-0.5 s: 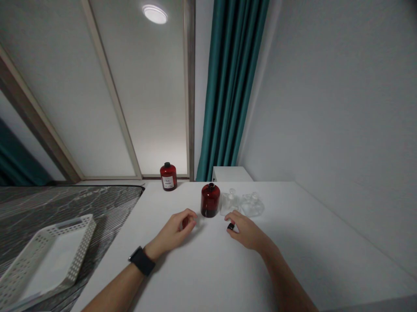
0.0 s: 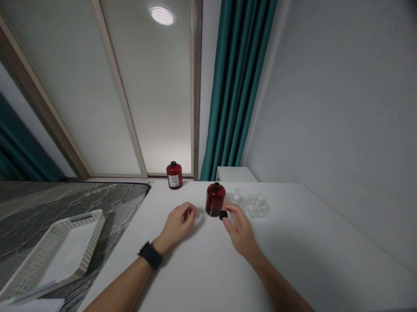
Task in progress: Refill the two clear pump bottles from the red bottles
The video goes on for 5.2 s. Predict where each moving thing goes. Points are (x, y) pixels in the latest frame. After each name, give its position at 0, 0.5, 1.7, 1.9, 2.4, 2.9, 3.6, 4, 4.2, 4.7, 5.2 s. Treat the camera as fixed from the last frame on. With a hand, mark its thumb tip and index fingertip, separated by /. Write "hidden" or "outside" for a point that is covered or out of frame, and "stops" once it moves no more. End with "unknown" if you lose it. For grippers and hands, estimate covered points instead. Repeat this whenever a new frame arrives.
small black bottle cap: (223, 214) (221, 191) (214, 204) (214, 201) (209, 204) (209, 205) stops
red bottle with white label: (215, 200) (215, 200) (204, 217) (207, 221) stops
left hand: (195, 211)/(195, 215) (194, 214)/(197, 210) (205, 224)/(200, 199) (208, 231)/(204, 205) stops
right hand: (225, 218)/(223, 209) (222, 195)/(228, 180) (216, 207)/(212, 200) (218, 206)/(213, 203) (213, 208)/(207, 207) (212, 211)/(208, 206) (212, 211)/(210, 202) (212, 211)/(209, 201) (213, 211)/(209, 201) (212, 213)/(207, 201) (213, 212)/(212, 197)

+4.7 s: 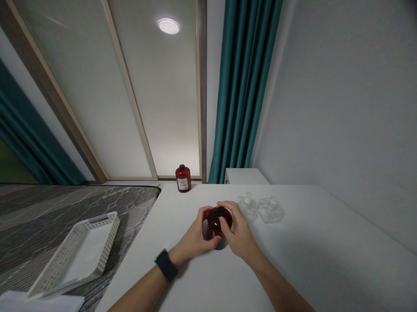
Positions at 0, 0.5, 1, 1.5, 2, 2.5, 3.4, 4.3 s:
small black bottle cap: (221, 211) (221, 211) (222, 211) (222, 211) (221, 210) (218, 205) (187, 199) (163, 170)
red bottle with white label: (219, 226) (219, 226) (220, 226) (221, 225) (220, 225) (216, 222) (186, 215) (165, 181)
left hand: (221, 239)/(215, 211) (221, 237)/(215, 210) (220, 236)/(215, 210) (221, 237)/(216, 210) (220, 237)/(216, 208) (205, 220)/(205, 202) (189, 213)/(189, 199) (168, 177)/(165, 172)
right hand: (222, 218)/(217, 205) (223, 217)/(221, 201) (223, 216)/(222, 202) (223, 214)/(223, 198) (223, 215)/(224, 200) (225, 214)/(221, 207) (190, 204)/(192, 204) (182, 173)/(185, 168)

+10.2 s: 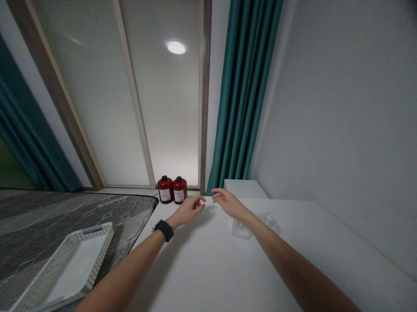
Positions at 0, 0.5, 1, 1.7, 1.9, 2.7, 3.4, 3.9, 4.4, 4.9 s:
clear pump bottle: (242, 228) (242, 228) (244, 223) (243, 224) (242, 223) (237, 221) (188, 213) (162, 211) stops
clear pump bottle: (268, 224) (268, 224) (268, 224) (264, 224) (263, 226) (259, 226) (206, 216) (178, 210) (174, 207) (174, 207)
left hand: (204, 204)/(206, 203) (236, 227)/(238, 210) (241, 227)/(243, 214) (242, 227)/(241, 214) (241, 227)/(241, 214) (237, 226)/(238, 212) (184, 218)/(187, 204) (158, 213)/(157, 202) (155, 216)/(157, 210) (154, 215)/(158, 211)
right hand: (215, 197)/(209, 192) (250, 200)/(242, 196) (282, 213)/(274, 209) (273, 231)/(266, 217) (270, 234)/(264, 219) (264, 233)/(260, 220) (210, 223)/(208, 209) (181, 214)/(180, 204) (178, 211)/(177, 201) (177, 210)/(176, 201)

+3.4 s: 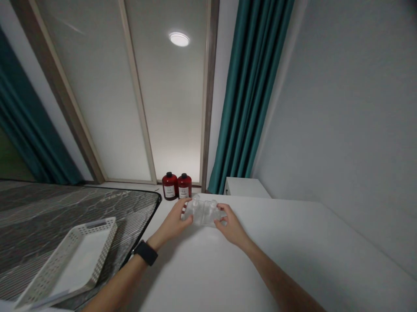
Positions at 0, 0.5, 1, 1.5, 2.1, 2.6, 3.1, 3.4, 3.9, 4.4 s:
clear pump bottle: (194, 211) (167, 208) (165, 206) stops
clear pump bottle: (213, 214) (183, 207) (179, 204) stops
left hand: (191, 216)/(193, 201) (164, 210)/(163, 198) (160, 212)/(162, 206) (159, 211)/(163, 208) (159, 211)/(163, 206) (160, 210)/(160, 205) (155, 206)/(152, 198) (175, 211)/(180, 210) (214, 228)/(219, 230) (226, 240)/(229, 245)
right hand: (216, 221)/(215, 208) (187, 212)/(186, 201) (183, 208)/(182, 198) (182, 207)/(181, 198) (182, 208)/(181, 198) (182, 209)/(183, 196) (187, 209)/(187, 196) (198, 211)/(197, 199) (233, 224)/(229, 216) (240, 230)/(241, 229)

